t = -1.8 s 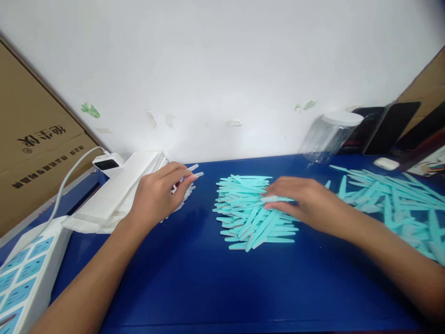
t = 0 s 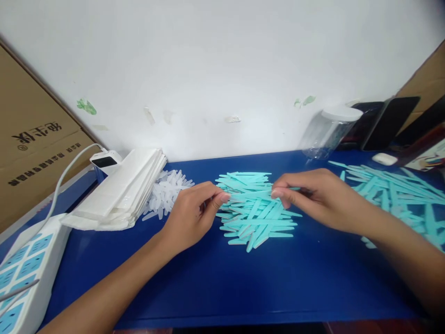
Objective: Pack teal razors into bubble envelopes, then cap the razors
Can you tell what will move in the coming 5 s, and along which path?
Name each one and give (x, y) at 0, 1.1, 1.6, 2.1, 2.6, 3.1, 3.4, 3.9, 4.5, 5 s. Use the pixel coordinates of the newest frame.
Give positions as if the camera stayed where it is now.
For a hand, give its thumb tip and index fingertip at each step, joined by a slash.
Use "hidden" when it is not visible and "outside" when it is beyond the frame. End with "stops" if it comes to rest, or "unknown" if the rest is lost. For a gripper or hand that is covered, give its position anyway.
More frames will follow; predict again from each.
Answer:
small bunch of teal razors: (256, 196) (301, 224) (308, 216) (246, 183) hidden hidden hidden hidden hidden hidden
teal razor with clear cap: (325, 180) (325, 180) hidden hidden hidden (319, 195) (320, 187) (303, 179) (274, 196) (257, 189)
teal razor with clear cap: hidden (311, 196) (311, 196) (311, 196) (311, 196) (311, 196) (311, 196) (303, 189) (277, 198) (274, 216)
left hand: (226, 194)/(222, 207) (266, 242)/(268, 254) (272, 270)/(259, 282) (217, 189)/(216, 195) (168, 174)/(165, 179) (182, 177)/(175, 177) (185, 177)/(179, 177) (189, 178)/(184, 179) (236, 205)/(234, 195) (242, 211)/(238, 220)
right hand: (276, 193)/(281, 204) (232, 319)/(230, 212) outside/(225, 231) (278, 183)/(279, 190) (269, 179)/(255, 167) (307, 185)/(315, 178) (306, 185)/(321, 185) (288, 186)/(297, 184) (265, 204)/(271, 203) (275, 189)/(275, 203)

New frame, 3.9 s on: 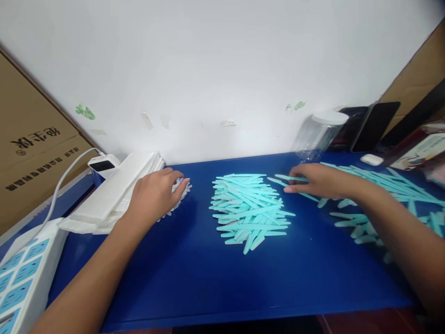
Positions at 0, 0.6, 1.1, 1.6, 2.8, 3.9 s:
teal razor with clear cap: (296, 179) (267, 195) (251, 189) (247, 198) (241, 198) hidden
teal razor with clear cap: (293, 188) (266, 196) (262, 212) (280, 226) (242, 203) hidden
left hand: (186, 180)/(181, 181) (231, 205)/(230, 195) (237, 210)/(234, 220) (241, 214)/(238, 224) (229, 211)/(234, 213) (171, 182)/(165, 183)
right hand: (282, 187)/(290, 184) (259, 203)/(265, 203) (267, 189)/(268, 202) (264, 201)/(249, 201) (261, 212)/(253, 213) (266, 186)/(265, 186)

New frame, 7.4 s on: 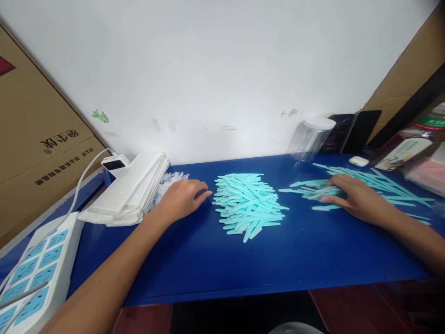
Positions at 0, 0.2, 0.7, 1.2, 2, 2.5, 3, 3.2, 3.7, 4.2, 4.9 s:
loose pile of capped teal razors: (360, 192) (361, 191) (352, 187) stops
handful of teal razors: hidden hidden (328, 169) (236, 188) (247, 187) (258, 182) (271, 167) (269, 179) (262, 188) (245, 209) (240, 186)
left hand: (209, 193)/(207, 194) (209, 193)/(207, 194) (210, 192)/(208, 194) (226, 196)/(224, 185) (214, 185)/(205, 203) (209, 182)/(199, 201) (181, 161)/(170, 182) (183, 169)/(172, 184) (215, 182)/(209, 185) (248, 213)/(235, 213) (215, 182)/(202, 199)
right hand: (318, 196)/(327, 192) (315, 191)/(326, 190) (313, 171)/(328, 172) (224, 202)/(241, 192) (240, 194)/(249, 196) (243, 184)/(252, 192) (261, 170)/(268, 177) (258, 182)/(265, 187) (247, 194)/(248, 175) (237, 216)/(228, 194) (248, 189)/(256, 200)

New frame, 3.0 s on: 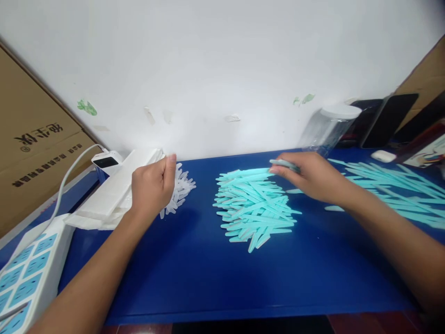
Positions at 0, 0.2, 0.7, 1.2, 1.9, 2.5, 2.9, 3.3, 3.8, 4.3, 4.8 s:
handful of teal razors: (282, 165) (280, 179) (270, 189) (251, 217) (245, 189) (243, 188) (243, 190) (243, 193) (281, 184) (281, 177) (283, 205)
left hand: (175, 159)/(163, 183) (180, 166)/(167, 184) (215, 183)/(208, 186) (256, 226)/(239, 222) (214, 184)/(200, 204) (211, 183)/(199, 203) (212, 184)/(201, 205) (214, 187)/(201, 210) (179, 161)/(168, 186) (176, 173)/(160, 182) (260, 228)/(253, 231)
right hand: (270, 169)/(278, 176) (266, 183)/(274, 188) (253, 196)/(254, 173) (241, 223)/(231, 197) (255, 194)/(264, 206) (259, 191)/(268, 203) (259, 201)/(270, 208) (259, 201)/(271, 210) (266, 188)/(272, 192) (269, 178)/(272, 181) (246, 225)/(236, 170)

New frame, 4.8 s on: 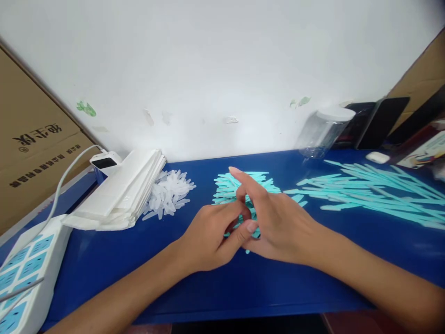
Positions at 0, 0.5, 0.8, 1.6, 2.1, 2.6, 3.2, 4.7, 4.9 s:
handful of teal razors: (278, 204) (286, 208) (297, 211) (297, 201) (257, 214) (253, 206) (243, 189) (239, 194) (239, 194)
left hand: (256, 227)/(249, 230) (264, 241)/(261, 250) (257, 224)/(256, 254) (274, 250)/(281, 250) (247, 212)/(238, 233) (248, 217)/(239, 230) (218, 188)/(208, 206) (216, 188)/(208, 207) (216, 188)/(204, 208)
right hand: (243, 225)/(231, 170) (251, 249)/(228, 179) (243, 249)/(228, 187) (227, 308)/(208, 206) (257, 198)/(263, 206) (255, 202)/(252, 203) (255, 190)/(256, 181) (247, 190)/(260, 200) (249, 188)/(261, 198)

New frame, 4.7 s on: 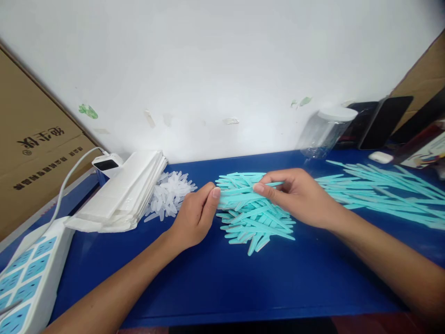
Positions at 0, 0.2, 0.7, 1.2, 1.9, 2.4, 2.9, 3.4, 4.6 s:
handful of teal razors: (241, 196) (242, 196) (263, 165) (251, 183) hidden hidden hidden hidden hidden
bundle of capped teal razors: hidden hidden hidden hidden hidden (326, 181) (318, 164) (311, 146) (283, 187)
few clear razor caps: hidden hidden (200, 177) (205, 180) (188, 178) hidden hidden hidden hidden
left hand: (218, 190)/(210, 209) (218, 190)/(206, 210) (195, 173)/(189, 197) (201, 176)/(192, 198) (188, 174)/(178, 188) (178, 175)/(169, 176) (193, 181)/(185, 184) (203, 182)/(197, 185) (191, 175)/(189, 176)
right hand: (249, 192)/(263, 202) (251, 190)/(264, 200) (271, 165)/(283, 178) (265, 177)/(262, 179) (270, 175)/(276, 180) (323, 195)/(314, 175) unknown

